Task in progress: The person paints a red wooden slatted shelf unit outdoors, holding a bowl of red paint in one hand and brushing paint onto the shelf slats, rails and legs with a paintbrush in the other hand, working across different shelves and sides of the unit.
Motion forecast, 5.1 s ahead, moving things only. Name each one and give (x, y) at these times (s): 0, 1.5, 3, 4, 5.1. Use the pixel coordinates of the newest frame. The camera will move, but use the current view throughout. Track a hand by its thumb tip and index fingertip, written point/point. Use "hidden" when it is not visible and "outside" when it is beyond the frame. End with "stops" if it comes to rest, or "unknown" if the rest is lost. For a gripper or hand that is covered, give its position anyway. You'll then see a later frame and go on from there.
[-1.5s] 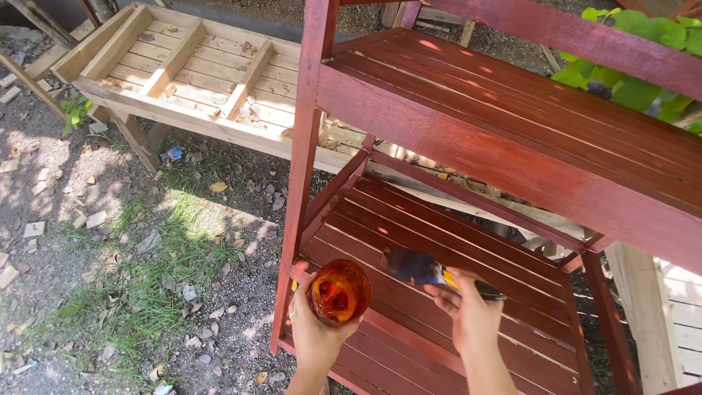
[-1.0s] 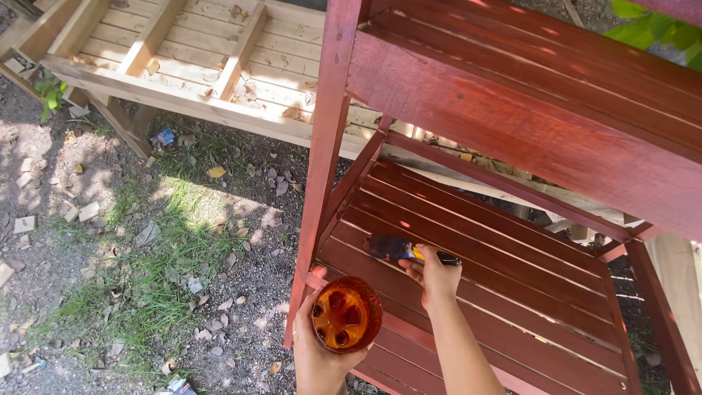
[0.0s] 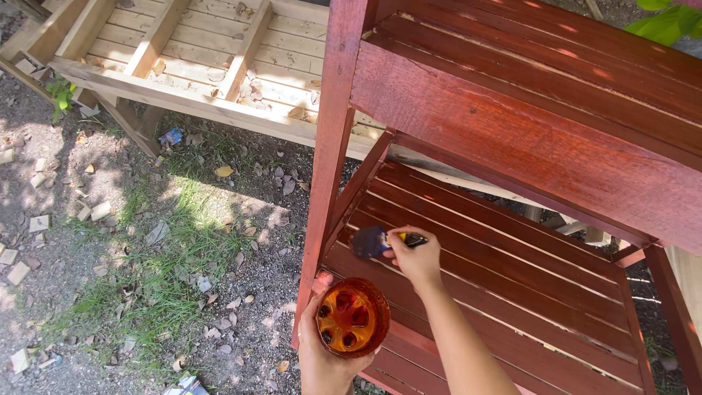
cut plastic bottle cup of red paint: (352, 318) (473, 354) (529, 359) (537, 361) (467, 331)
paintbrush with yellow and black handle: (388, 240) (588, 350) (571, 378) (595, 376) (555, 352)
left hand: (376, 343)/(323, 293) (493, 390)/(450, 320) outside/(512, 326) outside/(518, 328) (487, 365)/(446, 302)
right hand: (390, 233)/(387, 232) (597, 337)/(595, 350) outside/(567, 385) (571, 387)/(581, 381) (542, 361)/(544, 348)

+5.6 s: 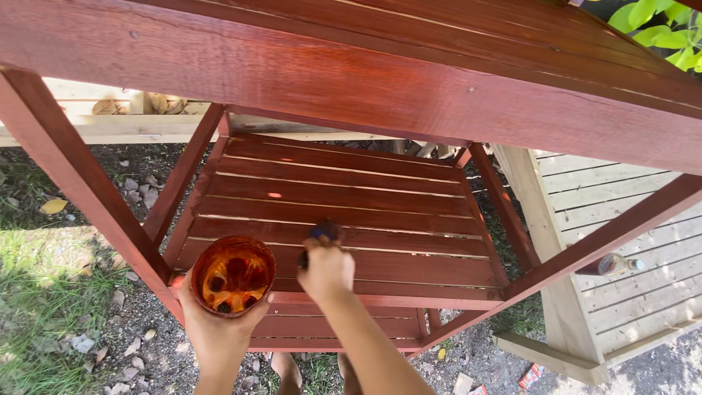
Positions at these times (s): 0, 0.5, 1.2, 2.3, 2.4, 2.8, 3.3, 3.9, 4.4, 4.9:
cut plastic bottle cup of red paint: (234, 276) (263, 273) (330, 273) (368, 273) (371, 274) (363, 277) (339, 282) (311, 291) (302, 301) (315, 284)
paintbrush with yellow and black handle: (318, 241) (391, 234) (449, 216) (444, 228) (464, 232) (451, 231) (457, 231) (415, 223) (442, 227) (414, 214)
left hand: (270, 294)/(205, 265) (296, 293)/(230, 260) (357, 292)/(301, 260) (390, 296)/(338, 256) (392, 297)/(343, 255) (385, 300)/(332, 260) (362, 305)/(305, 269) (338, 312)/(274, 284) (331, 321)/(265, 294) (341, 304)/(278, 276)
right hand: (307, 261)/(307, 245) (395, 227)/(395, 230) (451, 205)/(453, 211) (447, 237)/(441, 230) (466, 242)/(456, 235) (451, 241)/(445, 235) (457, 237)/(451, 233) (415, 218)/(410, 212) (447, 211)/(443, 215) (417, 203)/(415, 205)

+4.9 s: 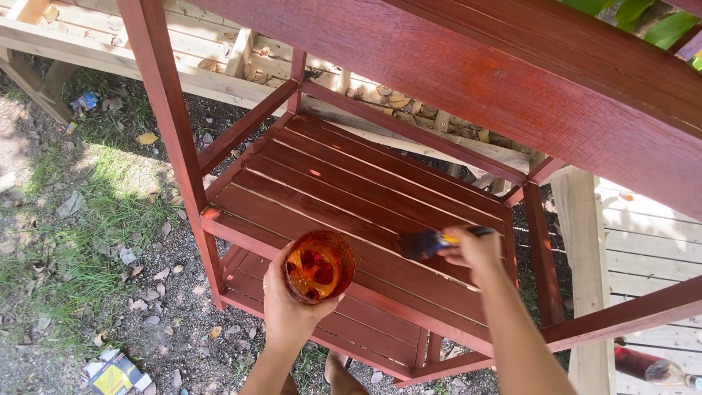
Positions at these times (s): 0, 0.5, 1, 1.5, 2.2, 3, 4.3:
cut plastic bottle cup of red paint: (319, 267) (264, 253) (273, 249) (295, 256) (288, 250) (244, 249) (261, 247)
paintbrush with yellow and black handle: (443, 239) (342, 202) (400, 223) (378, 256) (355, 252) (363, 213) (410, 222)
left hand: (337, 295)/(288, 246) (293, 273)/(232, 239) (293, 276)/(235, 231) (315, 285)/(266, 231) (310, 273)/(262, 226) (266, 274)/(207, 235) (285, 272)/(228, 232)
right hand: (449, 228)/(447, 230) (345, 189)/(347, 191) (402, 214)/(400, 215) (392, 248)/(389, 243) (364, 251)/(362, 241) (370, 201)/(368, 206) (411, 210)/(407, 210)

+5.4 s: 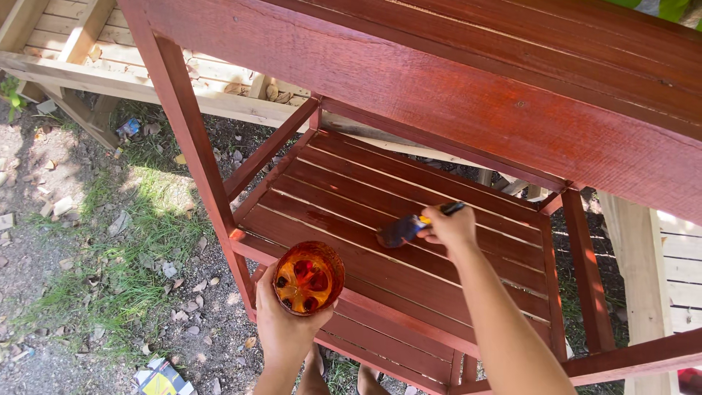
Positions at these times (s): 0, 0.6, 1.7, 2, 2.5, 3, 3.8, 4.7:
cut plastic bottle cup of red paint: (308, 279) (271, 266) (243, 257) (238, 254) (234, 254) (231, 262) (249, 262) (409, 301)
paintbrush with yellow and black handle: (419, 222) (363, 205) (300, 194) (373, 225) (353, 219) (291, 196) (371, 225) (549, 300)
left hand: (333, 302)/(280, 264) (295, 291)/(240, 252) (262, 282)/(213, 234) (258, 279)/(210, 232) (256, 277)/(208, 233) (251, 287)/(208, 241) (266, 290)/(224, 236) (427, 332)/(387, 271)
right hand: (427, 211)/(428, 215) (366, 191)/(367, 195) (298, 190)/(299, 188) (375, 218)/(374, 213) (352, 217)/(349, 211) (288, 190)/(287, 185) (374, 216)/(378, 223) (548, 289)/(566, 294)

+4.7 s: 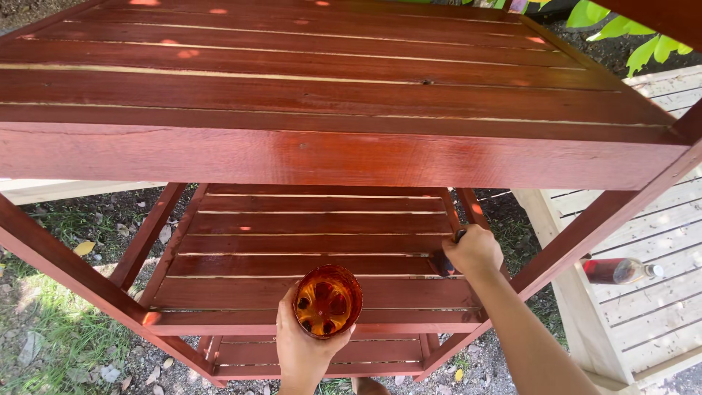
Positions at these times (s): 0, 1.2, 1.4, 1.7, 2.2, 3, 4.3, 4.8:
cut plastic bottle cup of red paint: (327, 302) (337, 304) (345, 305) (349, 302) (294, 308) (171, 361) (149, 360) (157, 363)
paintbrush with yellow and black handle: (450, 250) (442, 300) (404, 303) (363, 303) (358, 282) (236, 270) (184, 269) (184, 257)
left hand: (351, 322)/(300, 283) (356, 329)/(307, 283) (366, 328)/(318, 280) (374, 327)/(332, 283) (318, 328)/(261, 297) (200, 384)/(126, 361) (177, 381)/(105, 355) (185, 382)/(117, 354)
right hand: (446, 242)/(460, 240) (446, 304)/(448, 294) (407, 297)/(404, 294) (352, 302)/(355, 297) (369, 273)/(364, 267) (241, 259)/(242, 260) (187, 257)/(190, 257) (183, 245)/(188, 246)

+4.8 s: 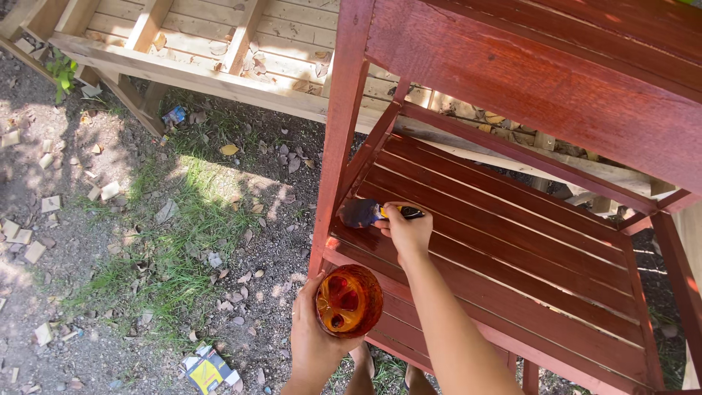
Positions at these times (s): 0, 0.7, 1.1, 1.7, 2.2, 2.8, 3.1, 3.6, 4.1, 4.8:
cut plastic bottle cup of red paint: (348, 302) (356, 305) (436, 329) (527, 353) (532, 344) (570, 364) (576, 363) (557, 350) (537, 332) (513, 320)
paintbrush with yellow and black handle: (381, 213) (435, 261) (601, 356) (589, 376) (598, 390) (630, 385) (616, 392) (627, 377) outside (651, 382)
left hand: (365, 331)/(319, 278) (374, 335)/(333, 280) (448, 364)/(418, 295) (535, 391)/(513, 316) (543, 383)/(519, 311) outside/(559, 326) outside/(566, 326) (564, 387)/(544, 314) (535, 363)/(528, 297) (511, 348)/(498, 289)
right hand: (386, 203)/(385, 204) (442, 253)/(439, 254) (617, 352)/(617, 351) outside/(578, 388) outside outside outside outside/(604, 384) outside (665, 385)/(656, 374)

